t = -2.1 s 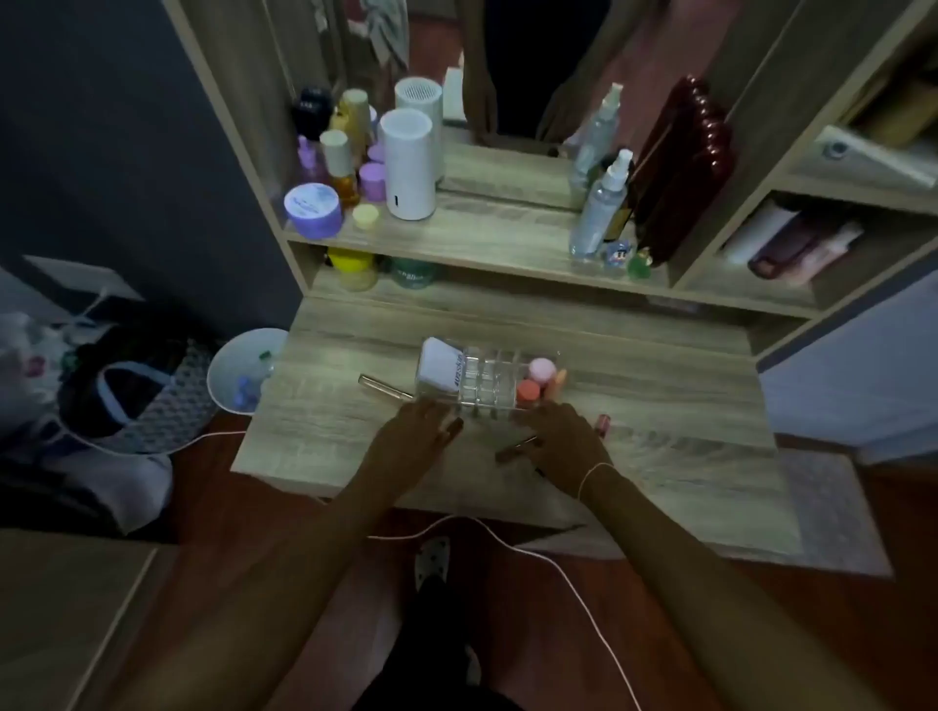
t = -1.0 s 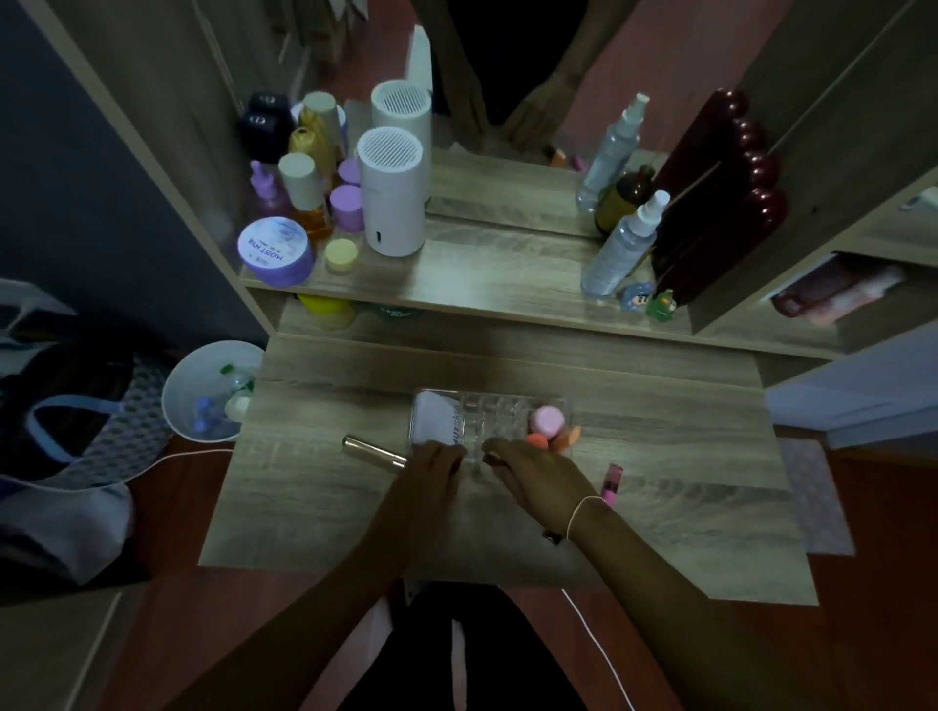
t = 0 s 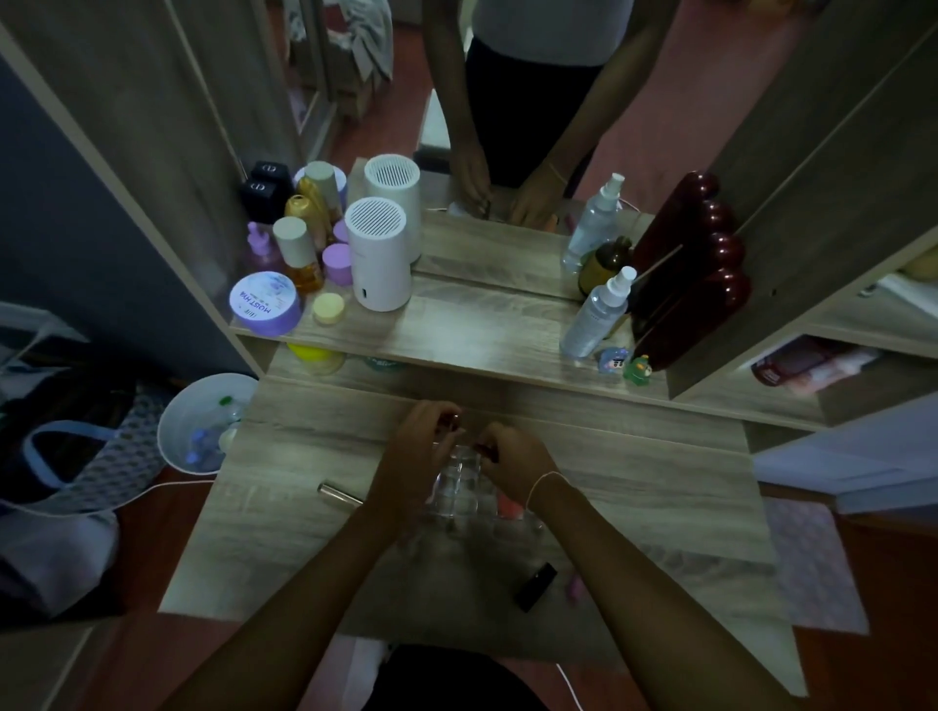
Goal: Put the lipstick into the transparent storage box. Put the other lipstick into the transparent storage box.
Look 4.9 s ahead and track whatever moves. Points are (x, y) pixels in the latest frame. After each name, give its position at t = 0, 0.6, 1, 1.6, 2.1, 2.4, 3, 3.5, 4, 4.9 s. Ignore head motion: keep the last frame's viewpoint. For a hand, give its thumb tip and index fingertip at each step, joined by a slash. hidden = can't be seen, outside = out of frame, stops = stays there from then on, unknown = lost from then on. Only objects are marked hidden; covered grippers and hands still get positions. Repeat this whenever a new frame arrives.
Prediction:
slim brown lipstick tube: (450, 425) (447, 439) (447, 447) stops
black lipstick: (535, 586) (535, 586) (535, 586) (535, 586) (535, 586) (535, 586) (535, 586) (542, 578) (493, 553) (444, 472)
pink lip gloss tube: (575, 588) (575, 588) (575, 588) (575, 588) (575, 588) (575, 588) (575, 588) (621, 562) (631, 560) (514, 453)
left hand: (458, 432)/(458, 414) (454, 444)/(457, 426) (457, 453)/(456, 435) (456, 457)/(451, 431) (449, 475)/(438, 454) (468, 452)/(448, 413) (552, 589)/(557, 550) (553, 589)/(548, 562) (503, 571)/(501, 537) (457, 481)/(452, 464)
right hand: (480, 456)/(480, 448) (481, 454)/(480, 442) (471, 457)/(472, 444) (474, 461)/(475, 442) (496, 475)/(496, 436) (544, 460)/(544, 433) (601, 549)/(611, 528) (586, 563)/(590, 535) (599, 538)/(614, 504) (506, 455)/(512, 436)

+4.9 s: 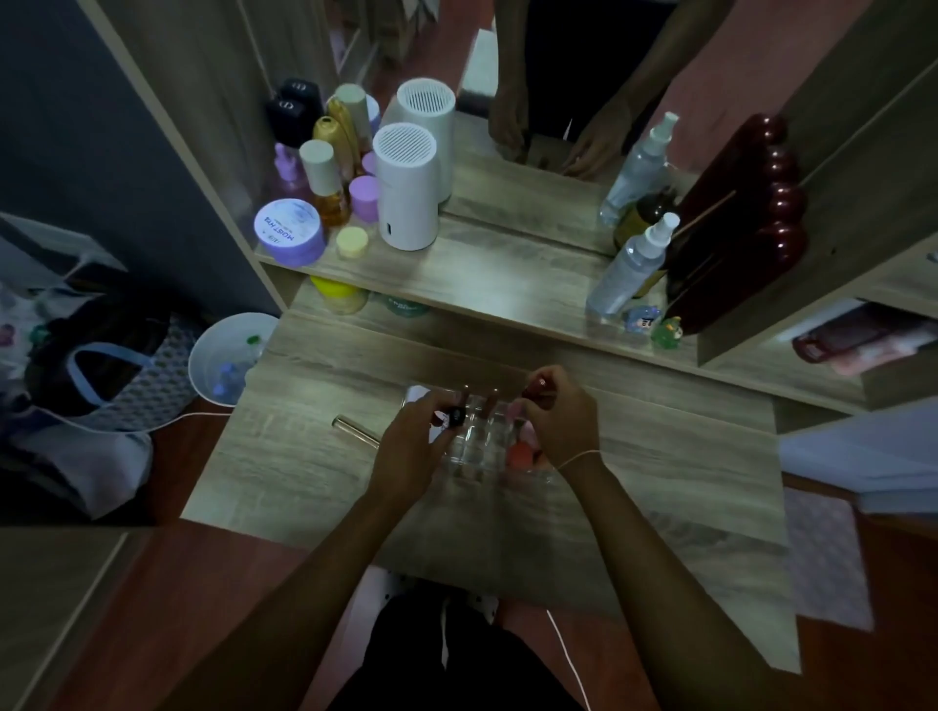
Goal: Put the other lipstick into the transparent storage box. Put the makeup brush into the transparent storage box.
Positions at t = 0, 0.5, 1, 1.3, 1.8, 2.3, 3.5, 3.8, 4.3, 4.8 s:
pink lip gloss tube: (528, 400) (515, 400) (514, 404) (512, 404) (508, 407) hidden (510, 407) stops
gold-handled makeup brush: (359, 432) (359, 432) (359, 432) (359, 432) (359, 432) (359, 432) (382, 442) (465, 447) (503, 447) (491, 437)
left hand: (468, 426)/(464, 408) (463, 422)/(461, 411) (460, 426)/(458, 407) (458, 447)/(453, 418) (458, 473)/(457, 434) (317, 433)/(288, 396) (297, 460)/(272, 429) (345, 473)/(328, 434) (416, 479)/(398, 433) (442, 477)/(436, 424)
right hand: (520, 406)/(528, 388) (508, 418)/(508, 398) (510, 423)/(507, 401) (510, 420)/(510, 399) (505, 423)/(511, 402) (446, 405)/(448, 370) (370, 456)/(380, 448) (459, 458)/(458, 447) (503, 471)/(509, 447) (481, 451)/(491, 439)

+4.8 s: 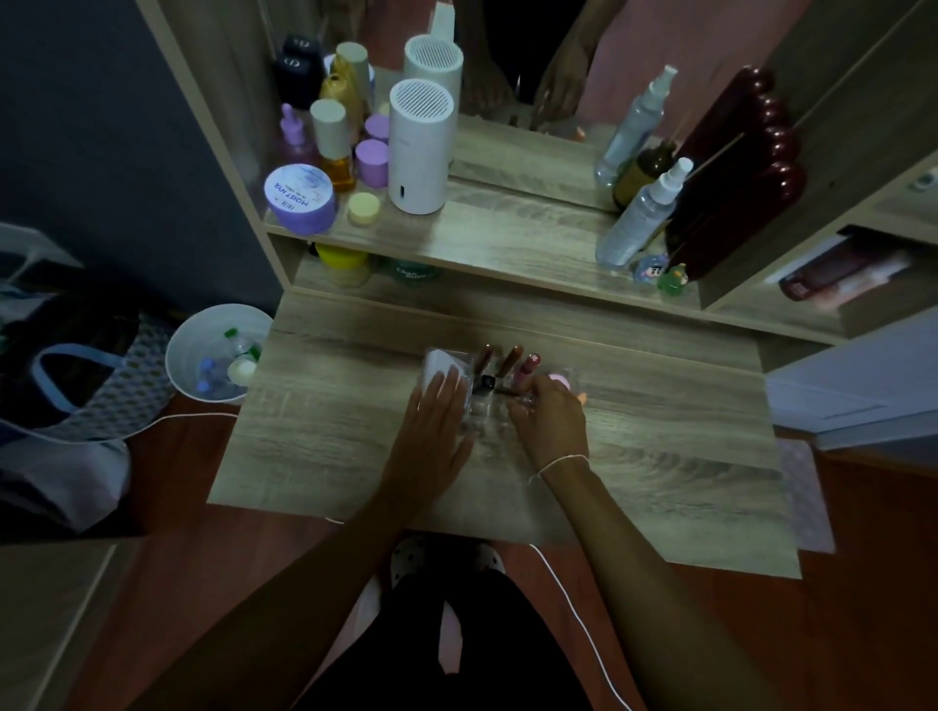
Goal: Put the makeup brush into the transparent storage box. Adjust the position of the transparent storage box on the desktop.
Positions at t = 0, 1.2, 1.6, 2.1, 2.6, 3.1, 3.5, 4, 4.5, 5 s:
left hand: (473, 435)/(460, 385) (480, 428)/(479, 388) (479, 423)/(477, 381) (470, 414)/(482, 380) (473, 398)/(474, 376) (472, 393)/(469, 381) (466, 399)/(467, 375) (460, 408)/(446, 364) (417, 448)/(406, 411) (420, 423)/(412, 390)
right hand: (509, 406)/(517, 393) (511, 376)/(516, 366) (514, 363)/(521, 355) (532, 397)/(533, 364) (541, 396)/(544, 362) (542, 396)/(544, 365) (533, 399)/(539, 364) (546, 393)/(563, 356) (561, 459)/(577, 429) (556, 442)/(568, 419)

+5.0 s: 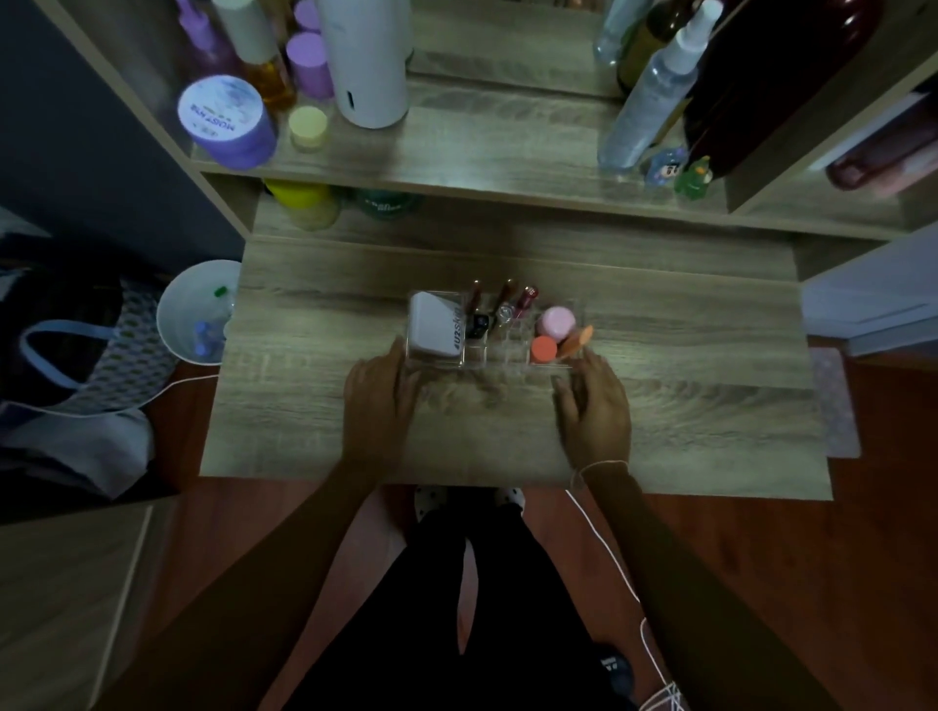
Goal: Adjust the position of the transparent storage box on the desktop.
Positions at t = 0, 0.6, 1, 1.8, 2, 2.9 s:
clear plastic storage box: (495, 333) (495, 333) (495, 333) (495, 333) (495, 333) (606, 316)
slim brown lipstick tube: (473, 296) (473, 296) (473, 296) (473, 296) (473, 296) (650, 269)
slim brown lipstick tube: (504, 293) (504, 293) (504, 293) (504, 293) (504, 293) (700, 262)
black lipstick: (478, 325) (478, 325) (478, 325) (478, 325) (478, 325) (664, 293)
pink lip gloss tube: (525, 301) (525, 301) (525, 301) (525, 301) (525, 301) (754, 261)
gold-handled makeup brush: (501, 318) (501, 318) (501, 318) (501, 318) (501, 318) (692, 284)
left hand: (411, 375)/(399, 340) (442, 364)/(432, 338) (492, 361)/(486, 338) (588, 337)/(578, 316) (602, 335)/(590, 316) (624, 334)/(605, 297)
right hand: (563, 381)/(575, 355) (591, 373)/(599, 369) (644, 375)/(651, 369) (729, 353)/(732, 349) (740, 350)/(740, 345) (754, 339)/(761, 316)

